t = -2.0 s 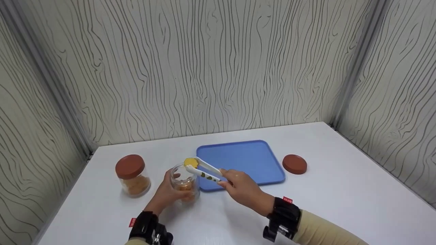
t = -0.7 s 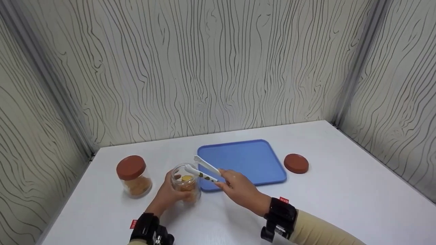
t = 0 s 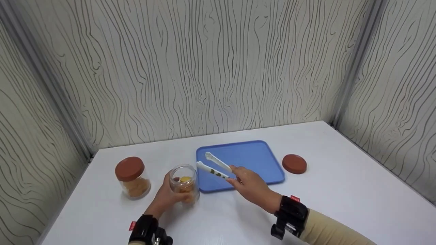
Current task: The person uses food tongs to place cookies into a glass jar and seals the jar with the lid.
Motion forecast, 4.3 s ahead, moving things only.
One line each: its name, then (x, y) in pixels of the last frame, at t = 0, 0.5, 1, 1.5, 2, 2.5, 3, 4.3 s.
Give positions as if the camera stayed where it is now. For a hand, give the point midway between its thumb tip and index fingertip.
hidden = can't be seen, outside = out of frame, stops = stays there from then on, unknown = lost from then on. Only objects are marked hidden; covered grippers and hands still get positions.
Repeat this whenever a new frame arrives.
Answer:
white-tipped food tongs: (225, 173) (237, 173) (243, 171) (250, 170) (253, 170) (257, 169) (262, 170) (275, 172)
right hand: (232, 179) (246, 180) (251, 178) (258, 177) (261, 177) (266, 177) (271, 178) (284, 180)

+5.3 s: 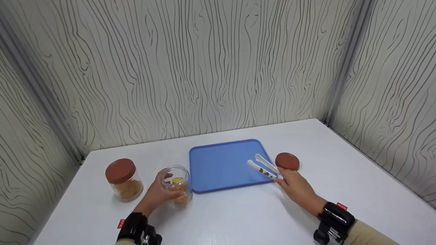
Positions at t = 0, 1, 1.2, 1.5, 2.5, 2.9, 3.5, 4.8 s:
white-tipped food tongs: (272, 173) (277, 176) (279, 178) (281, 178) stops
right hand: (282, 180) (284, 186) (285, 186) (288, 185) (292, 169) (290, 168) (288, 167) (292, 164)

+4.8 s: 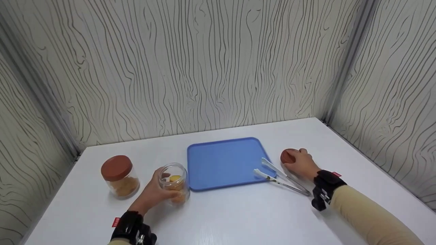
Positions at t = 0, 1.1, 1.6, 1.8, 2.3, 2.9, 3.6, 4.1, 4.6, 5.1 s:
red-brown jar lid: (292, 158) (284, 156) (278, 156) (274, 158) (267, 158) (256, 161) (246, 163) (227, 165) (219, 167) (210, 169)
right hand: (291, 163) (284, 164) (278, 163) (275, 165) (267, 166) (257, 170) (246, 173) (228, 175) (220, 177) (211, 179)

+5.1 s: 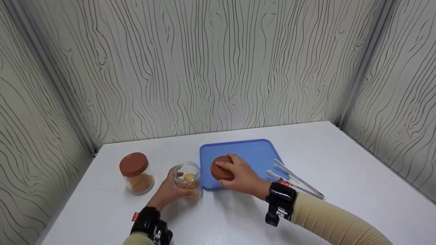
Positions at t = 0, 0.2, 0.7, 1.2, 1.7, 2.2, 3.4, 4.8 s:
red-brown jar lid: (223, 168) (219, 169) (213, 170) (208, 171) (198, 170) (193, 168) (183, 170) (183, 170)
right hand: (224, 179) (220, 180) (214, 181) (209, 182) (199, 181) (193, 179) (182, 180) (182, 179)

